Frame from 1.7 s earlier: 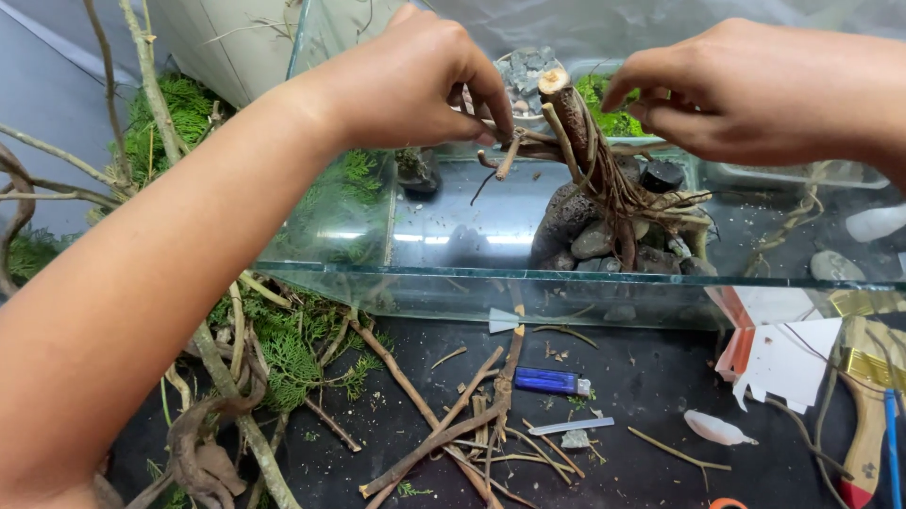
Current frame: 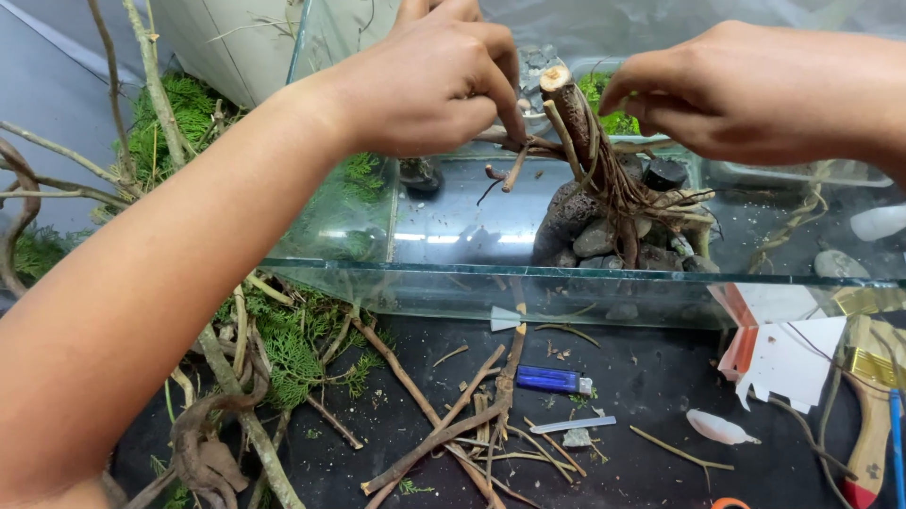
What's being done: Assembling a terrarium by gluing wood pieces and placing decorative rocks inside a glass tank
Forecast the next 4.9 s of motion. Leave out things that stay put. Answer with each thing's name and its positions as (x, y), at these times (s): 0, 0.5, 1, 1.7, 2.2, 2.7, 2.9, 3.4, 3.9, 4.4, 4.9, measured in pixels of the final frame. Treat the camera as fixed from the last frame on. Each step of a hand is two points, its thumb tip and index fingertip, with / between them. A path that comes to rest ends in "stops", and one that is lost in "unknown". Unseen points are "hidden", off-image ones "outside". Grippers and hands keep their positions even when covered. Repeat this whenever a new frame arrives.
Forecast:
left hand: (489, 99)/(521, 144) (508, 101)/(506, 138) (481, 124)/(515, 151) (497, 143)/(504, 150) (500, 138)/(510, 152) (487, 122)/(513, 150) (490, 123)/(511, 150) (487, 121)/(511, 150) (475, 111)/(512, 148) (478, 102)/(513, 149) (479, 112)/(513, 147)

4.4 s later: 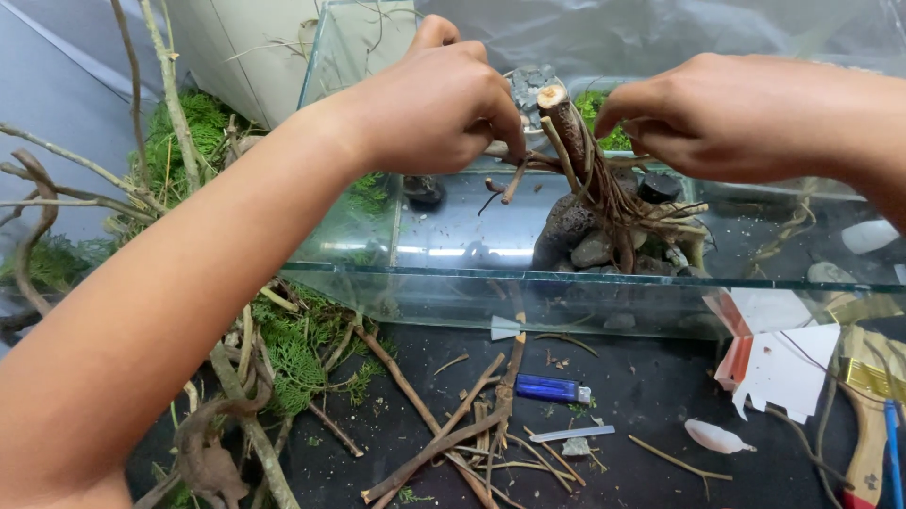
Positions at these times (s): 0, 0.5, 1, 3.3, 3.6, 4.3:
branched twig piece: (514, 171) (515, 169) (513, 167) (495, 329) (510, 449) (556, 405)
left hand: (483, 120)/(516, 164) (484, 129)/(516, 162) (477, 126)/(516, 158) (377, 363)/(350, 319) (495, 460)/(496, 437) (538, 418)/(542, 405)

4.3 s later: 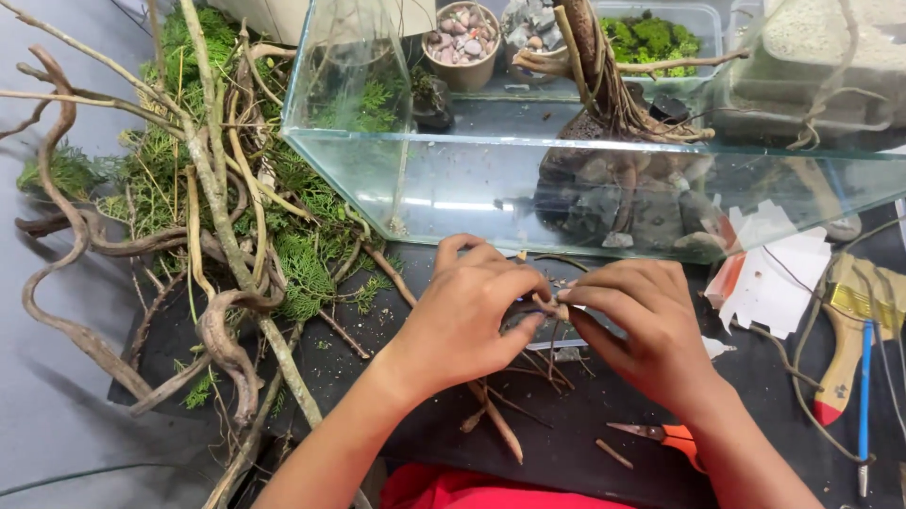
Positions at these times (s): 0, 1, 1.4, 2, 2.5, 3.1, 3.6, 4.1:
branched twig piece: (553, 307) (561, 295) (548, 296) (559, 292) (563, 290) (557, 291) (544, 299) (540, 308)
dark brown stick: (439, 342) (439, 342) (439, 342) (439, 342) (439, 329) (456, 333) (446, 338) (443, 339)
left hand: (536, 316)/(541, 305) (434, 321)/(429, 296) (509, 325)/(494, 317) (422, 333)/(424, 318) (413, 348)/(414, 339) (421, 339)/(416, 319) (415, 321)/(415, 298) (450, 343)/(451, 331)
right hand: (570, 309)/(568, 295) (593, 299)/(596, 294) (584, 307)/(583, 300) (591, 299)/(600, 294) (592, 296)/(599, 292) (588, 297)/(593, 292) (582, 318)/(588, 312) (582, 329)/(584, 317)

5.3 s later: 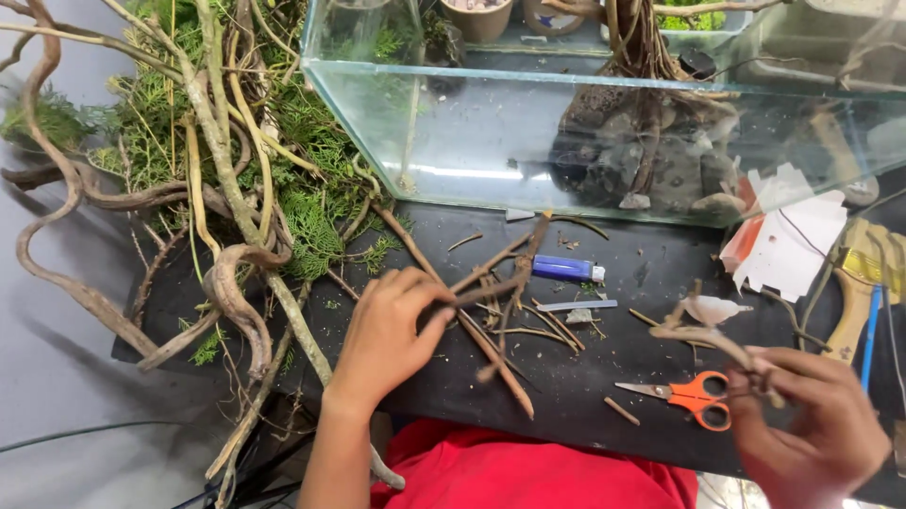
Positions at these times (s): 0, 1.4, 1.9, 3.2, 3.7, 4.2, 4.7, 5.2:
branched twig piece: (711, 338) (609, 261) (586, 239) (570, 249) (572, 242) (573, 255) (561, 244) (563, 237)
short curved twig: (491, 293) (493, 273) (537, 287) (535, 269) (535, 282) (537, 258) (539, 265) (511, 269)
dark brown stick: (470, 297) (449, 295) stops
left hand: (449, 312)/(449, 300) (482, 261)/(487, 242) (512, 281)/(549, 264) (562, 285)/(556, 250) (562, 298)/(551, 270) (555, 284)/(534, 263) (558, 277)/(533, 257) (544, 281)/(523, 266)
right hand: (735, 367)/(769, 378) (637, 282)/(662, 278) (601, 262)/(622, 251) (589, 275)/(594, 264) (602, 268)/(608, 251) (588, 277)/(595, 260) (588, 267)/(596, 256) (593, 262)/(598, 248)

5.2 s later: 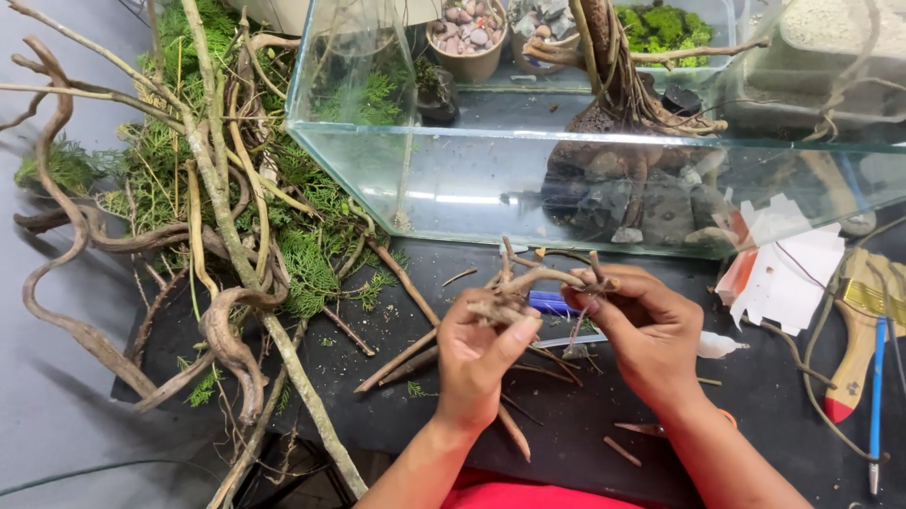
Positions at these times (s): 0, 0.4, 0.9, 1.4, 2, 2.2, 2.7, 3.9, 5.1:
branched twig piece: (552, 276) (557, 269) (557, 264) (541, 274) (537, 278) (535, 282) (531, 286) stops
short curved twig: (498, 311) (516, 312) (523, 314) (530, 304) (529, 311) (512, 312) (502, 307) (506, 297) (502, 306)
left hand: (532, 323)/(511, 307) (542, 335)/(536, 324) (529, 336)/(517, 304) (533, 329)/(526, 295) (521, 328)/(523, 287) (504, 321)/(522, 290) (485, 312)/(496, 285) (524, 304)/(504, 293) (521, 315)/(490, 313)
right hand: (583, 301)/(587, 287) (591, 299)/(595, 286) (593, 296)/(595, 282) (576, 308)/(582, 300) (575, 308)/(576, 303) (571, 312)/(575, 304) (566, 315)/(568, 306) (568, 313)/(566, 295) (564, 318)/(554, 292)

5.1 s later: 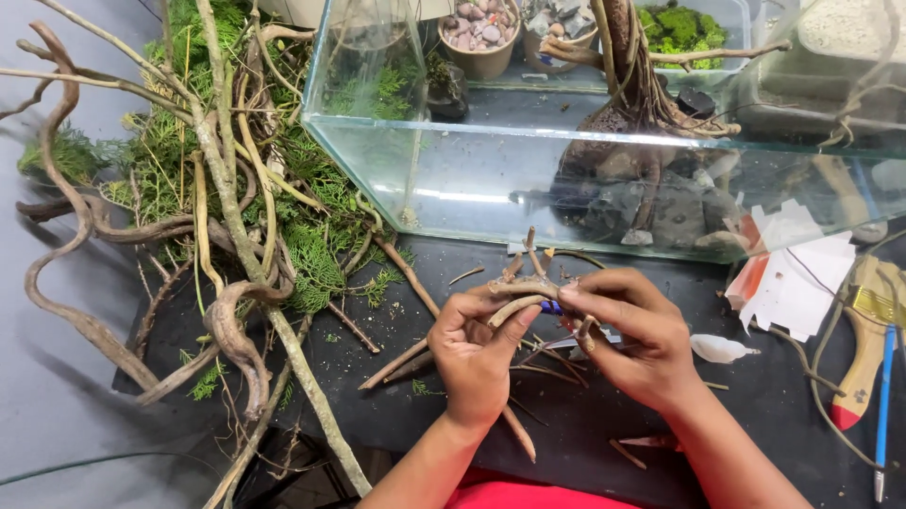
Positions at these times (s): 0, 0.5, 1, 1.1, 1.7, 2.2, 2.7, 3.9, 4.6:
branched twig piece: (535, 287) (535, 289) (523, 275) (520, 271) (515, 256) (517, 257) (521, 259) (535, 272) (562, 283)
short curved twig: (512, 307) (521, 312) (509, 299) (506, 296) (504, 283) (505, 284) (499, 282) (515, 292) (525, 292)
left hand: (532, 317)/(501, 314) (541, 319)/(508, 317) (530, 304)/(496, 307) (526, 299)/(493, 304) (527, 288)/(495, 285) (526, 291)/(492, 292) (517, 288)/(485, 294) (531, 301)/(503, 309) (527, 326)/(488, 266)
right hand: (575, 320)/(566, 293) (580, 308)/(566, 285) (573, 294)/(549, 268) (571, 292)/(547, 265) (563, 286)/(540, 250) (566, 291)/(544, 253) (560, 297)/(539, 252) (540, 296)/(545, 265) (561, 306)/(558, 288)

